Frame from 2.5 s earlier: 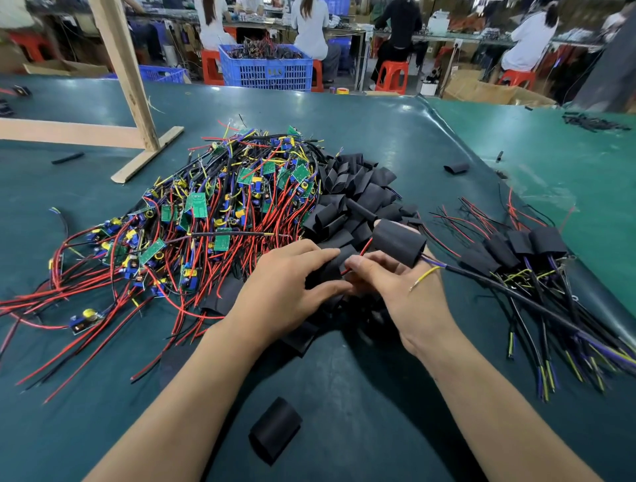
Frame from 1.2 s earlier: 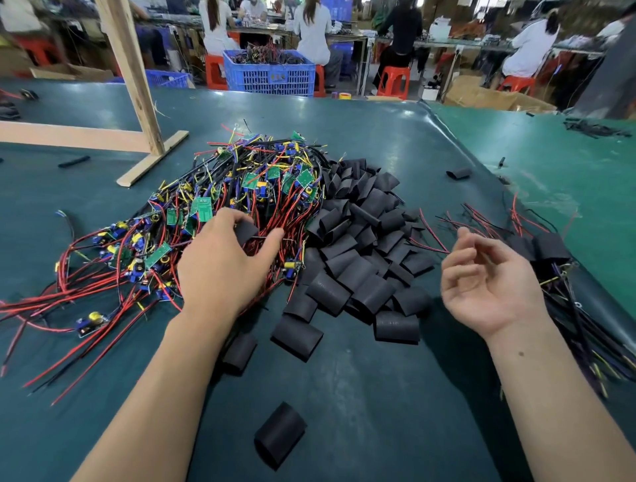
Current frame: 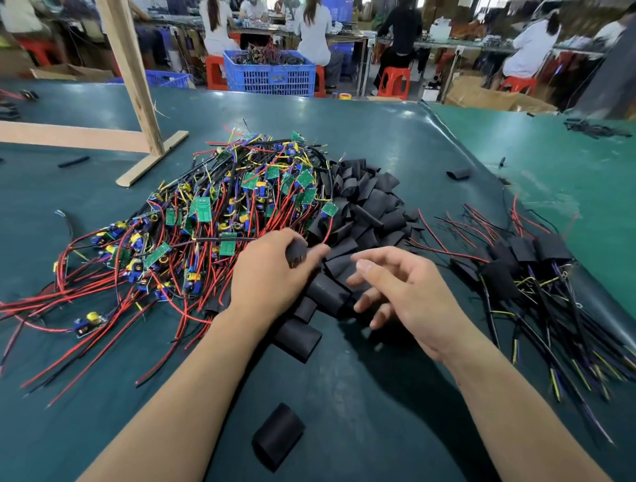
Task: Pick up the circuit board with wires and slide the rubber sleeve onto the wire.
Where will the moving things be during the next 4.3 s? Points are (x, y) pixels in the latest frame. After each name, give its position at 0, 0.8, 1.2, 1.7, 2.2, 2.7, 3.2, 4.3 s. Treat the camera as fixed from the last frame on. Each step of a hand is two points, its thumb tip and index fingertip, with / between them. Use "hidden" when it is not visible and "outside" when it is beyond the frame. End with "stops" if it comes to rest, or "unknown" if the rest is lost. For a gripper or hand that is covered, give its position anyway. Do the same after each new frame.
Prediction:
black rubber sleeve: (296, 251) (289, 240) (300, 247) (278, 234) (298, 238) (315, 251) (323, 259) (329, 257)
circuit board with wires: (329, 210) (469, 202) (386, 252) (323, 283) (351, 279) (445, 220) (479, 216) (382, 247)
left hand: (324, 242)/(306, 248) (330, 237)/(299, 243) (339, 235)/(343, 251) (308, 226)/(314, 244) (331, 224)/(332, 248) (334, 252)/(334, 248) (334, 269)/(341, 245) (343, 270)/(339, 234)
right hand: (359, 264)/(352, 262) (447, 192)/(445, 179) (379, 245)/(375, 244) (361, 271)/(336, 253) (350, 295)/(339, 294) (417, 230)/(424, 212) (442, 215)/(451, 206) (383, 233)/(369, 239)

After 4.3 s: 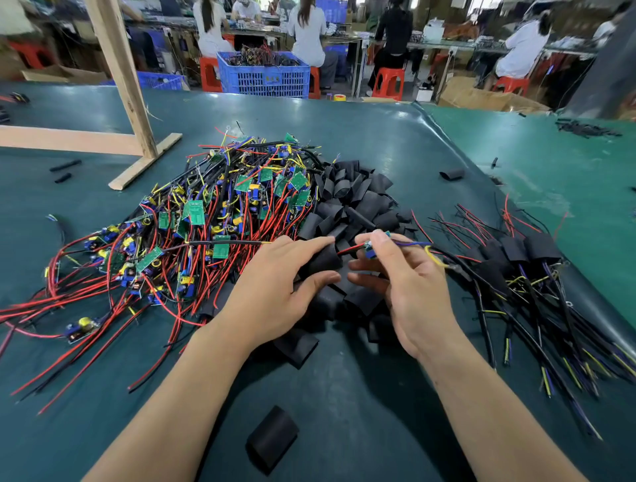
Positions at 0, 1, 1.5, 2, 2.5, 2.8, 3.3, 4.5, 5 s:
black rubber sleeve: (322, 259) (324, 265) (323, 262) (329, 263) (330, 267) (329, 267) (332, 268) (323, 258) (322, 260)
circuit board with wires: (374, 248) (346, 256) (345, 259) (346, 259) (346, 262) (342, 264) (339, 268) (333, 257) (333, 259)
left hand: (335, 272)/(331, 236) (334, 275)/(325, 251) (332, 272)/(321, 244) (339, 271)/(327, 250) (340, 272)/(334, 253) (336, 271)/(331, 254) (339, 270)/(336, 259) (333, 266)/(326, 240) (338, 270)/(327, 241)
right hand: (375, 235)/(361, 241) (354, 254)/(353, 241) (344, 266)/(346, 247) (351, 266)/(348, 250) (342, 272)/(344, 254) (345, 270)/(339, 260) (345, 274)/(337, 258) (384, 241)/(377, 239) (384, 242)/(379, 243)

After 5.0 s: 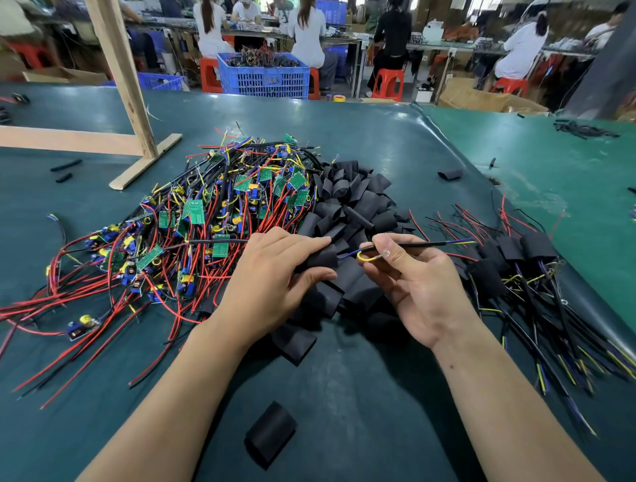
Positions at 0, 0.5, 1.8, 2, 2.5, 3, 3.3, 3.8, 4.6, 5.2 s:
black rubber sleeve: (320, 258) (322, 257) hidden hidden hidden (489, 256) stops
circuit board with wires: (149, 257) (149, 257) (149, 257) (149, 257) (149, 257) (149, 257) (149, 257) (149, 257) (176, 211) (330, 220)
left hand: (335, 269)/(325, 240) (339, 272)/(327, 224) (333, 305)/(334, 278) (333, 294)/(326, 270) (332, 290)/(321, 265) (319, 283)/(317, 261) (319, 282)/(319, 265) (214, 249)/(226, 214) (176, 190)/(175, 178) (321, 226)/(312, 221)
right hand: (380, 241)/(376, 242) (353, 257)/(336, 256) (515, 262)/(511, 229) (463, 239)/(440, 236) (452, 256)/(439, 263) (432, 249)/(420, 250) (423, 249)/(415, 249) (357, 262)/(356, 277) (365, 258)/(361, 270) (346, 260)/(346, 249)

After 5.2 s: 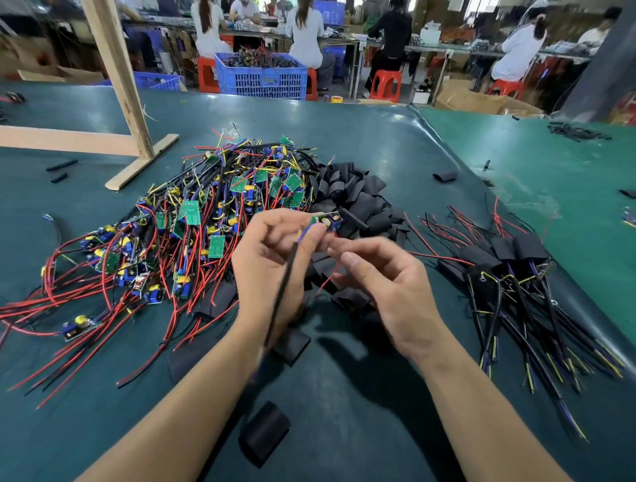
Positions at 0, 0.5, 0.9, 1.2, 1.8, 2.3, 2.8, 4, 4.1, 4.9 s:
circuit board with wires: (324, 222) (316, 228) (346, 255) (401, 227) (384, 238) (421, 220) (432, 220) (420, 229) (419, 233) (368, 264)
black rubber sleeve: hidden hidden hidden (295, 270) (300, 265) (303, 263) (310, 263) (302, 256) (301, 255) (319, 273)
left hand: (315, 227)/(306, 223) (303, 229)/(307, 226) (326, 248)/(324, 240) (300, 277)/(303, 245) (309, 273)/(300, 245) (315, 273)/(312, 247) (319, 275)/(316, 244) (313, 268)/(309, 235) (312, 268)/(308, 235) (330, 287)/(329, 257)
right hand: (340, 261)/(339, 251) (371, 246)/(363, 230) (349, 270)/(341, 269) (396, 238)/(386, 236) (384, 248)/(367, 248) (411, 237)/(404, 218) (415, 232)/(411, 209) (396, 242)/(406, 218) (393, 243)/(402, 219) (357, 239)/(356, 250)

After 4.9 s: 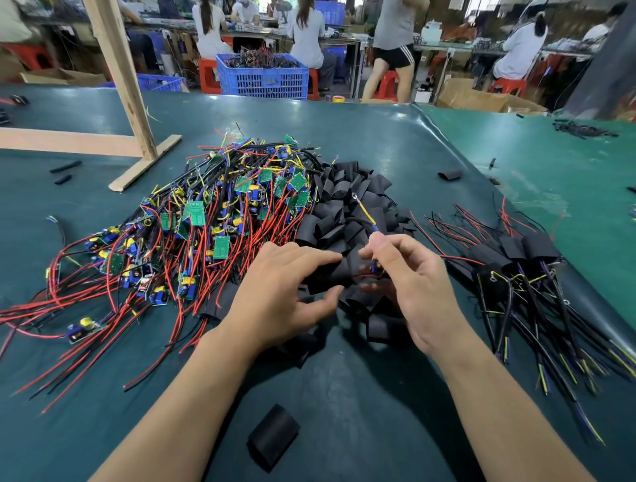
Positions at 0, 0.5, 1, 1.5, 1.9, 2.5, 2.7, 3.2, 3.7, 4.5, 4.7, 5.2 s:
circuit board with wires: (377, 264) (373, 256) (365, 252) (360, 251) (353, 253) (356, 262) (356, 261) (348, 261) (352, 266) (353, 260) stops
black rubber sleeve: (326, 273) (341, 270) (340, 259) (338, 260) (331, 256) (335, 265) (334, 264) (326, 265) (332, 270) (332, 268) (330, 268) (324, 264)
left hand: (338, 288)/(336, 257) (347, 280)/(346, 250) (336, 274)/(339, 245) (333, 271)/(338, 245) (326, 267)/(331, 241) (337, 273)/(341, 244) (337, 274)/(339, 244) (331, 271)/(332, 243) (343, 279)/(337, 250) (343, 278)/(343, 241) (344, 279)/(342, 243) (342, 277)/(328, 245)
right hand: (365, 239)/(364, 250) (377, 251)/(383, 243) (370, 261)/(376, 247) (364, 256)/(372, 244) (363, 266)/(364, 249) (368, 279)/(373, 264) (368, 277)/(373, 264) (360, 272)/(360, 259) (357, 275)/(361, 262) (361, 274)/(356, 255) (353, 274)/(353, 257) (365, 258)/(358, 251)

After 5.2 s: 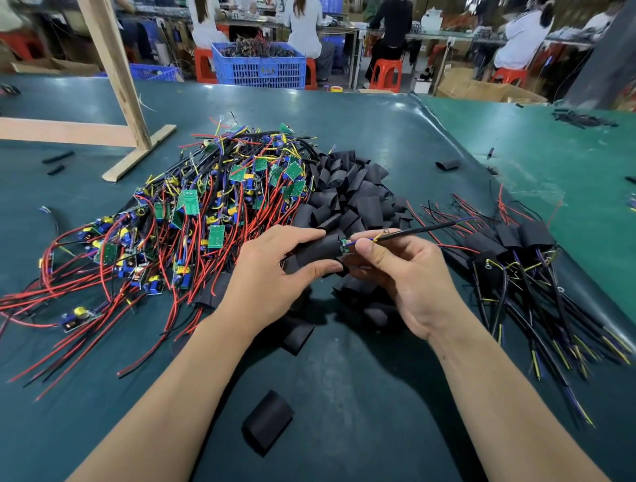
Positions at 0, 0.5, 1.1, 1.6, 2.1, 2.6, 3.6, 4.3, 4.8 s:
circuit board with wires: (344, 245) (340, 250) (342, 245) (343, 241) (463, 196) hidden hidden hidden hidden
black rubber sleeve: (319, 250) (325, 253) (328, 247) (329, 242) (456, 193) (505, 235) stops
circuit board with wires: hidden (276, 258) (276, 258) (276, 258) (276, 258) (276, 258) (276, 258) (277, 200) (376, 231)
left hand: (337, 264)/(324, 233) (341, 270)/(323, 222) (337, 267)/(323, 222) (331, 261)/(317, 229) (307, 227)/(301, 222) (286, 242)/(276, 227) (274, 237)/(259, 239) (260, 205)/(261, 189) (321, 231)/(307, 238)
right hand: (360, 245)/(353, 238) (354, 249)/(347, 242) (357, 248)/(350, 239) (357, 253)/(353, 228) (464, 209)/(464, 212) (456, 219)/(454, 225) (370, 239)/(366, 249) (356, 241)/(349, 252) (383, 226)/(365, 218)

